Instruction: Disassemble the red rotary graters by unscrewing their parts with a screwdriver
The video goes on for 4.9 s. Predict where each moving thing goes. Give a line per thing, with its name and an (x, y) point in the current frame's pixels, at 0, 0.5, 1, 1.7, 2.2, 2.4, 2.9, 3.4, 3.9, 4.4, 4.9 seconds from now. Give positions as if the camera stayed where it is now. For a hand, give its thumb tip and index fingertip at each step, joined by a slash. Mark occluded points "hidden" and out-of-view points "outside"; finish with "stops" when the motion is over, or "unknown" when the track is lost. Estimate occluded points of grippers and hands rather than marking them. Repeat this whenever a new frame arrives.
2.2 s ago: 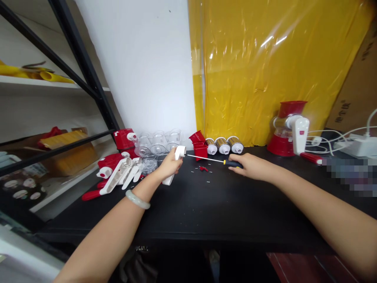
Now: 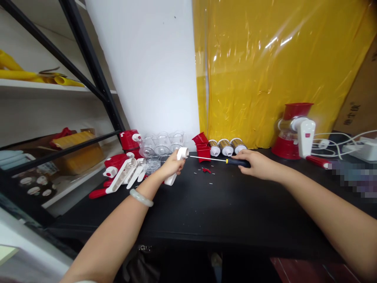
black and yellow screwdriver: (223, 160) (223, 161) (223, 163) (222, 159) (224, 156) (224, 154) (223, 154) (222, 150) (224, 150) (223, 152) (222, 153)
left hand: (183, 167)/(184, 156) (183, 169)/(185, 158) (185, 168)/(185, 157) (182, 164)/(183, 150) (183, 166)/(185, 152) (184, 164)/(184, 150) stops
right hand: (239, 167)/(230, 160) (239, 167)/(236, 163) (235, 156)/(237, 171) (231, 154)/(236, 160) (237, 153)/(239, 159) (236, 151)/(238, 151) (243, 144)/(244, 156) (239, 149)/(243, 143) (245, 142)/(247, 142) (246, 140)/(245, 149) (241, 144)/(243, 150)

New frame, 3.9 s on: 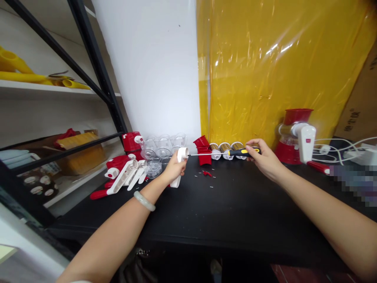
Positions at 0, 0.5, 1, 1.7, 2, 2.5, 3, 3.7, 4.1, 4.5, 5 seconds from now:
right hand: (246, 146)/(248, 146) (247, 144)/(246, 153) (242, 148)/(245, 154) (243, 155)/(247, 146) (244, 149)/(245, 151) (244, 149)/(246, 147) (251, 144)/(248, 145) (250, 148)/(252, 145) stops

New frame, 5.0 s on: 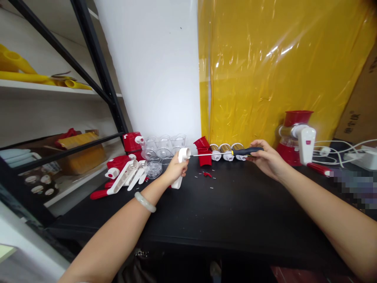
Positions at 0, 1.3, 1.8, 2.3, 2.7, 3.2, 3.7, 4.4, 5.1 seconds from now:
black and yellow screwdriver: (228, 153) (234, 154) (236, 156) (236, 155) (237, 154) (236, 157) (236, 154) (231, 153) (224, 153)
left hand: (187, 168)/(187, 154) (192, 171)/(192, 162) (194, 167)/(193, 162) (200, 169)/(195, 163) (200, 169)/(195, 162) (199, 170)/(195, 162) (195, 166)/(190, 162) (191, 161)/(186, 158) (186, 157)/(180, 156)
right hand: (249, 150)/(254, 146) (253, 143)/(257, 148) (254, 142)/(259, 148) (255, 141)/(259, 147) (257, 140)/(261, 146) (255, 142)/(259, 148) (258, 140)/(260, 147) (253, 144)/(256, 147) (249, 145)/(245, 155)

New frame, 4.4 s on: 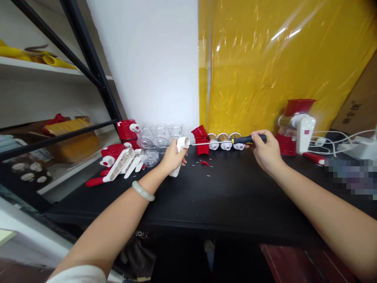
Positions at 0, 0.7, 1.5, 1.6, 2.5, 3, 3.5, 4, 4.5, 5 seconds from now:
black and yellow screwdriver: (229, 141) (222, 142) (222, 143) (223, 144) (226, 141) (228, 140) (234, 147) (235, 148) (230, 152) (229, 155)
left hand: (188, 149)/(182, 146) (183, 146)/(177, 144) (183, 146)/(177, 144) (183, 146)/(177, 143) (187, 147)/(180, 145) (189, 148)/(181, 144) (189, 148)/(183, 146) (189, 150)/(183, 149) (192, 148)/(186, 151) (189, 147)/(190, 152)
right hand: (251, 133)/(255, 136) (247, 134)/(242, 144) (247, 136)/(246, 139) (247, 133)/(243, 143) (244, 137)/(246, 138) (247, 135)/(249, 138) (253, 140)/(253, 142) (253, 142)/(253, 144) (244, 148)/(245, 149) (216, 153)/(213, 152)

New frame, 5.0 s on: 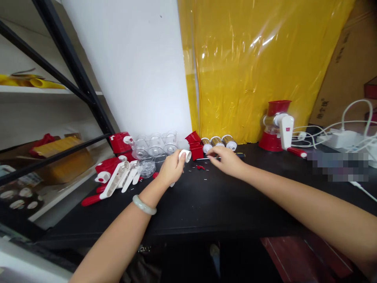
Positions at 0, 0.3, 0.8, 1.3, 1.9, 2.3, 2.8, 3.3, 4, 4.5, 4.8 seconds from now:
black and yellow screwdriver: (224, 157) (224, 157) (224, 157) (224, 157) (224, 157) (224, 157) (225, 154) (215, 152) stops
white crank handle with red grip: (179, 167) (181, 168) (184, 169) (185, 169) (180, 169) (177, 167) (175, 165) (171, 155) (173, 154) (172, 154) (169, 152)
left hand: (185, 154)/(186, 159) (188, 155)/(188, 159) (190, 156)/(191, 160) (192, 157)/(193, 160) (187, 154)/(188, 160) (187, 153)/(184, 157) (172, 148)/(181, 147) (161, 144)/(168, 135) (163, 146)/(168, 136) (164, 148)/(167, 137) unknown
right hand: (210, 157)/(208, 157) (194, 162)/(195, 163) (196, 165)/(195, 163) (198, 163)/(198, 165) (201, 167)/(202, 169) (219, 151)/(219, 152) (235, 157)/(232, 154) (231, 161)/(228, 155) (228, 163)/(225, 160) (228, 163)/(225, 160) (227, 163)/(223, 155)

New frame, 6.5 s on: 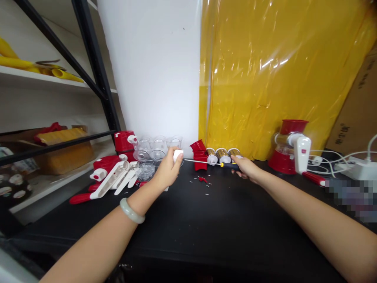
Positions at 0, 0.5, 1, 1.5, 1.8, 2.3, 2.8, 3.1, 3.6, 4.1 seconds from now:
black and yellow screwdriver: (217, 164) (215, 155) (214, 152) (215, 158) (217, 151) (216, 155) (219, 156) (217, 151) (217, 152) (218, 156)
white crank handle with red grip: (174, 165) (168, 172) (166, 169) (169, 171) (170, 173) (171, 175) (173, 178) (172, 176) (172, 176) (173, 180)
left hand: (181, 155)/(180, 152) (177, 149)/(177, 152) (174, 148)/(175, 151) (176, 150)/(176, 152) (177, 150)/(177, 156) (179, 153)/(179, 158) (182, 155)/(182, 160) (178, 153)/(178, 160) (178, 153)/(179, 162) (182, 157)/(181, 164)
right hand: (231, 152)/(232, 168) (234, 149)/(238, 147) (232, 151)/(233, 154) (234, 147)/(236, 163) (236, 145)/(239, 141) (236, 147)/(238, 152) (240, 141)/(241, 155) (238, 150)/(240, 142) (236, 146)/(237, 147) (241, 141)/(237, 147)

